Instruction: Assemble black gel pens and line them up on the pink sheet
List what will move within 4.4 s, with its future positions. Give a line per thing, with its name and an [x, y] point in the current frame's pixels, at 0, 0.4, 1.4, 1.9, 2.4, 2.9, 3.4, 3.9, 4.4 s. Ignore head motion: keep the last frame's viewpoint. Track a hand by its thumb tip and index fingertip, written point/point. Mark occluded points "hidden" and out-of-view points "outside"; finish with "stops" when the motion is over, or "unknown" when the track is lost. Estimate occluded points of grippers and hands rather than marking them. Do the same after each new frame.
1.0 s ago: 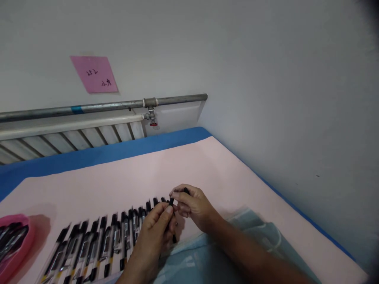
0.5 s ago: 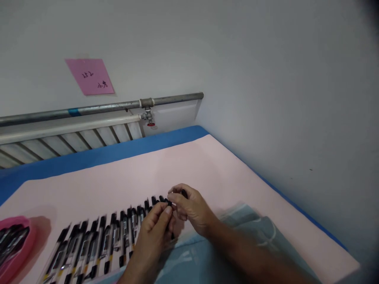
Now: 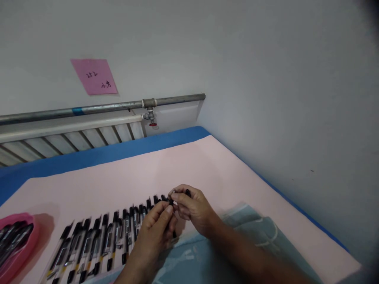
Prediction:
clear gel pen barrel with black ends: [172, 221] [173, 221] [174, 222] [165, 234] [163, 232] [187, 211] [178, 211] stops
thin black ink refill: hidden [172, 197] [195, 183] [171, 215] [169, 211] [188, 203] [178, 205] [177, 206] [177, 208]
small black pen cap: [188, 192] [189, 191] [219, 169] [186, 191] [184, 197] [195, 183] [181, 186] [180, 188] [180, 195]
left hand: [174, 204]/[173, 212] [174, 204]/[174, 211] [176, 209]/[173, 219] [176, 211]/[176, 216] [175, 210]/[174, 217] [151, 195]/[154, 195] [152, 197]/[156, 197] [153, 197]/[157, 198] [156, 201]/[159, 202]
right hand: [172, 194]/[172, 196] [172, 193]/[172, 195] [207, 162]/[209, 167] [174, 187]/[175, 192] [170, 203]/[176, 208] [183, 188]/[191, 190] [173, 191]/[178, 194] [173, 192]/[179, 199] [175, 198]/[178, 203]

